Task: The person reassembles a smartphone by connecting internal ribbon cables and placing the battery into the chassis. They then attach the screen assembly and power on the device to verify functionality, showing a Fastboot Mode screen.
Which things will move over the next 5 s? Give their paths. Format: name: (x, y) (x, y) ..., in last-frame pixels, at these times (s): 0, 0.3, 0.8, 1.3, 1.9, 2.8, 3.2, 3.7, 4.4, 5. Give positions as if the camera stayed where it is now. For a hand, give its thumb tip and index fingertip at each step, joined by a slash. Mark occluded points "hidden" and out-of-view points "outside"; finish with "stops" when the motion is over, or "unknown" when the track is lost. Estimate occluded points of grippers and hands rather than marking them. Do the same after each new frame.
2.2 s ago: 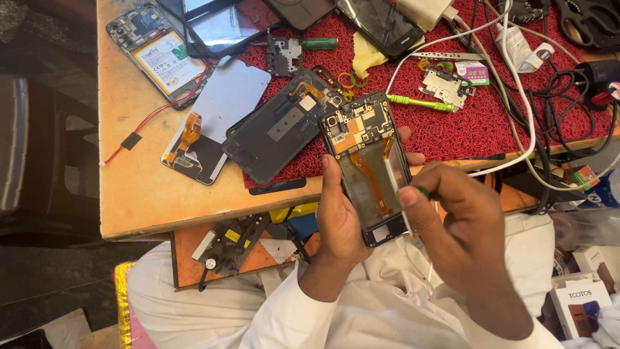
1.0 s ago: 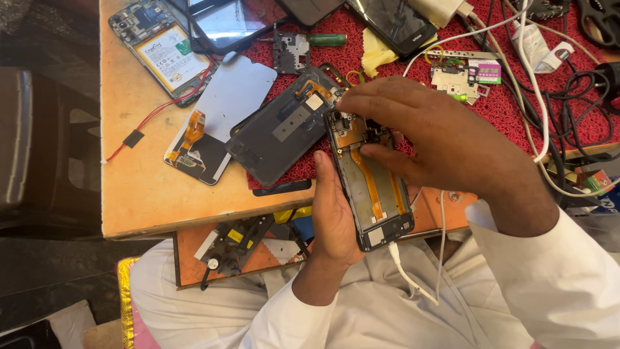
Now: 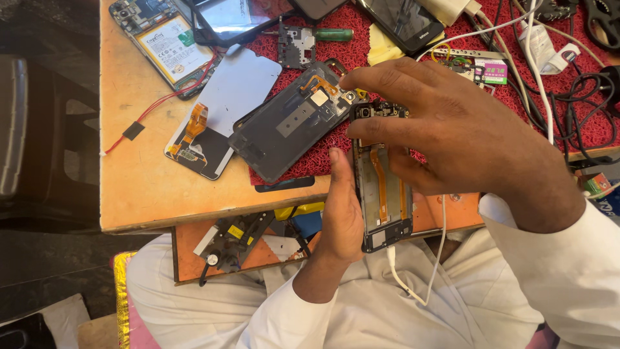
open smartphone chassis: (383, 176) (380, 178) (382, 183) (380, 180) (384, 181) (390, 181) (392, 172) (397, 171) (394, 170) (397, 175)
phone motherboard with copper shield: (376, 116) (376, 119) (382, 122) (377, 136) (385, 138) (390, 144) (400, 177) (403, 192) (414, 186) (403, 164)
white charging cable: (402, 285) (400, 284) (393, 286) (396, 285) (399, 286) (405, 286) (405, 279) (407, 275) (403, 272) (400, 276)
left hand: (331, 153)/(395, 151) (328, 153)/(397, 155) (334, 158)/(397, 161) (328, 156)/(402, 165) (335, 155)/(401, 175) (343, 158)/(405, 151) (334, 167)/(397, 143) (335, 185)/(404, 150) (351, 186)/(400, 153) (354, 179)/(397, 142)
right hand: (398, 157)/(353, 132) (385, 164)/(366, 138) (379, 162)/(379, 143) (379, 167)/(374, 135) (379, 164)/(383, 136) (395, 154)/(401, 140) (417, 207)/(423, 196) (411, 225)/(421, 202) (407, 203)/(398, 177) (413, 172)/(397, 152)

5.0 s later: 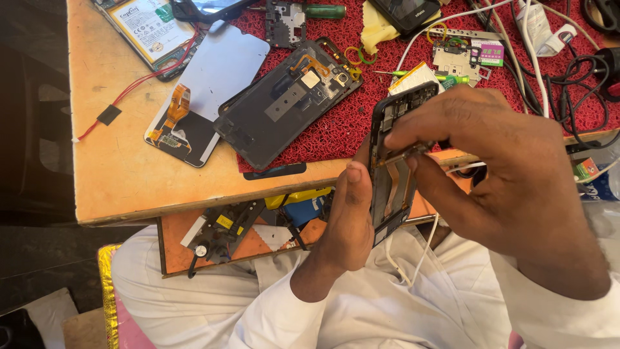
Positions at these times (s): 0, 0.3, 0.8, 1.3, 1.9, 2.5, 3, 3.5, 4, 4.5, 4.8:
open smartphone chassis: (397, 165) (397, 165) (390, 166) (392, 167) (390, 166) (389, 170) (391, 167) (387, 168) (399, 183) stops
phone motherboard with copper shield: (407, 153) (416, 159) (406, 165) (396, 156) (391, 158) (390, 159) (396, 164) (409, 157) (408, 149) (398, 137) (390, 138)
white charging cable: (399, 270) (400, 271) (395, 272) (393, 273) (390, 271) (387, 275) (389, 275) (391, 280) (398, 289) stops
left hand: (353, 169)/(397, 129) (348, 166)/(400, 138) (349, 168)/(397, 127) (349, 162)/(401, 135) (350, 169)/(400, 139) (351, 176)/(398, 128) (391, 172)/(401, 124) (402, 176)/(406, 147) (367, 159)/(399, 131) (354, 155)/(397, 126) (352, 158)/(397, 130)
right hand: (418, 163)/(402, 140) (417, 177)/(400, 146) (395, 184)/(382, 147) (396, 164)/(392, 141) (410, 164)/(390, 148) (411, 162)/(387, 151) (419, 169)/(389, 158) (414, 172)/(389, 150) (408, 164)/(388, 137) (391, 160)/(378, 106) (390, 160)/(368, 104)

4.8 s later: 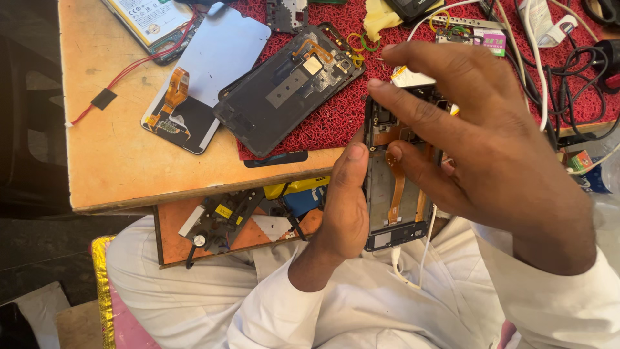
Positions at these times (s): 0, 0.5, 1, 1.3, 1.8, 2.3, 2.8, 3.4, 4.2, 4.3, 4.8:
open smartphone chassis: (401, 171) (402, 173) (401, 176) (400, 177) (406, 178) (409, 180) (401, 186) (393, 154) (437, 59) (430, 55) (405, 85)
phone motherboard with copper shield: (397, 126) (406, 122) (404, 127) (402, 131) (405, 140) (407, 143) (391, 141) (386, 109) (493, 37) (476, 38) (451, 32)
white charging cable: (402, 277) (402, 282) (405, 286) (405, 283) (404, 274) (403, 276) (425, 281) (450, 264) (404, 255) (399, 254) (407, 251)
left hand: (356, 148)/(402, 120) (359, 140)/(418, 125) (363, 133)/(401, 126) (373, 134)/(401, 127) (383, 147)/(404, 150) (388, 150)/(410, 150) (367, 147)/(395, 122) (351, 118)/(372, 79) (498, 9)/outside (481, 8)/outside outside/(457, 26)
right hand: (396, 150)/(377, 90) (442, 97)/(420, 86) (413, 137)/(413, 92) (410, 135)/(408, 99) (420, 117)/(419, 110) (420, 126)/(416, 112) (406, 114)/(401, 101) (431, 139)/(430, 101) (554, 45)/(481, 23) (531, 40)/(482, 17) (485, 25)/(473, 5)

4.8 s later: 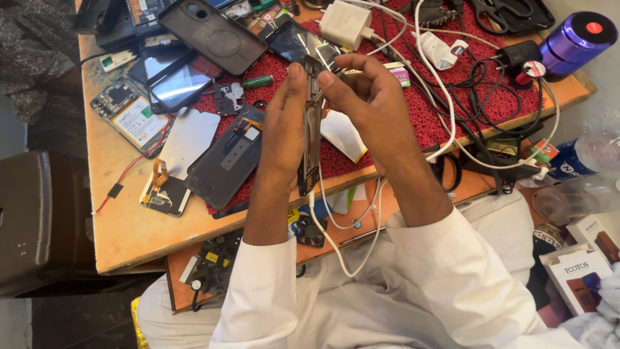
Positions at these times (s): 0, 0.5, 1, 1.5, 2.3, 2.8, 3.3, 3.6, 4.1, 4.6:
open smartphone chassis: (312, 126) (296, 128) (290, 135) (274, 132) (265, 126) stops
phone motherboard with copper shield: (316, 87) (318, 98) (302, 118) (287, 125) (286, 130) (279, 132) stops
white charging cable: (336, 252) (331, 242) (332, 239) (302, 218) (303, 223) stops
left hand: (291, 71)/(325, 80) (256, 81)/(302, 81) (242, 88)/(270, 78) (254, 99)/(250, 81) (275, 147)/(267, 131) (272, 151)/(262, 130) (270, 149)/(260, 129) (270, 148)/(263, 130) (266, 145)/(257, 123) (265, 147)/(254, 121)
right hand: (329, 79)/(333, 63) (319, 107)/(335, 68) (293, 136)/(314, 91) (306, 128)/(304, 114) (307, 142)/(299, 133) (302, 141)/(288, 130) (307, 143)/(294, 131) (301, 141)/(294, 131) (301, 144)/(290, 131) (300, 139)/(291, 126)

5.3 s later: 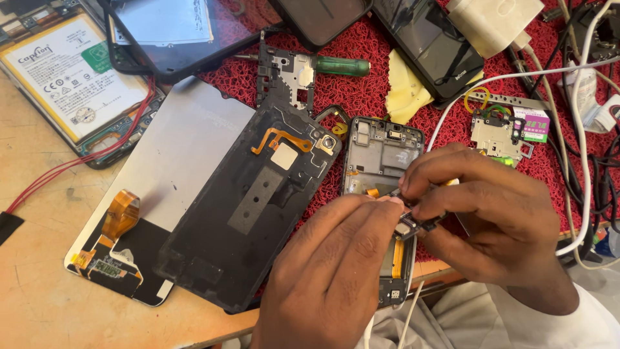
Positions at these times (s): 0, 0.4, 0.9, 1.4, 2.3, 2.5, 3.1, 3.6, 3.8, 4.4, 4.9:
phone motherboard with copper shield: (405, 210) (404, 209) (402, 208) (406, 209) (417, 215) (417, 217) (419, 208) (422, 209) (424, 208) (416, 208) (415, 205)
small black camera module: hidden hidden hidden hidden (449, 236) (450, 234) (470, 248) (465, 247) (458, 235) (447, 242) (448, 243)
left hand: (387, 232)/(391, 196) (391, 240)/(395, 201) (395, 241)/(397, 202) (395, 237)/(398, 205) (417, 247)/(411, 233) (418, 252)/(409, 240) (402, 254)/(402, 233) (410, 255)/(423, 234) (418, 268)/(425, 234) (420, 270)/(435, 252) (418, 279)/(425, 247)
right hand: (410, 222)/(420, 202) (413, 221)/(425, 202) (428, 225)/(427, 202) (447, 220)/(430, 204) (453, 243)/(448, 226) (440, 251)/(453, 228) (465, 247)/(487, 234) (471, 252)/(482, 242) (464, 246)/(473, 233) (463, 255)/(464, 242) (455, 250)/(465, 245)

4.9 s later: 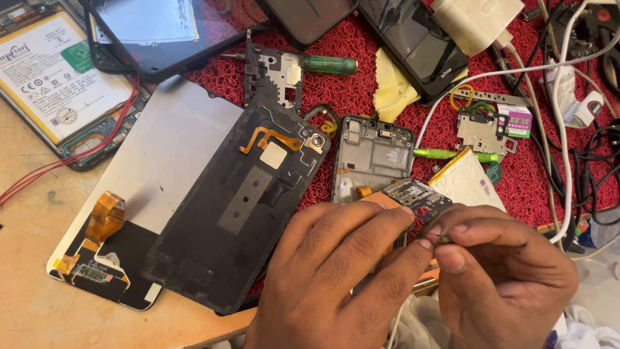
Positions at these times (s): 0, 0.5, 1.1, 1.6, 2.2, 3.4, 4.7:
left hand: (416, 276)/(422, 245) (407, 262)/(417, 209) (411, 267)/(420, 214) (405, 262)/(415, 215) (408, 265)/(414, 213) (404, 261)/(410, 207) (397, 256)/(404, 214)
right hand: (448, 247)/(457, 241) (429, 236)/(446, 214) (429, 251)/(435, 233) (425, 255)/(440, 226) (417, 255)/(441, 220) (426, 225)/(431, 216) (419, 224)/(432, 220)

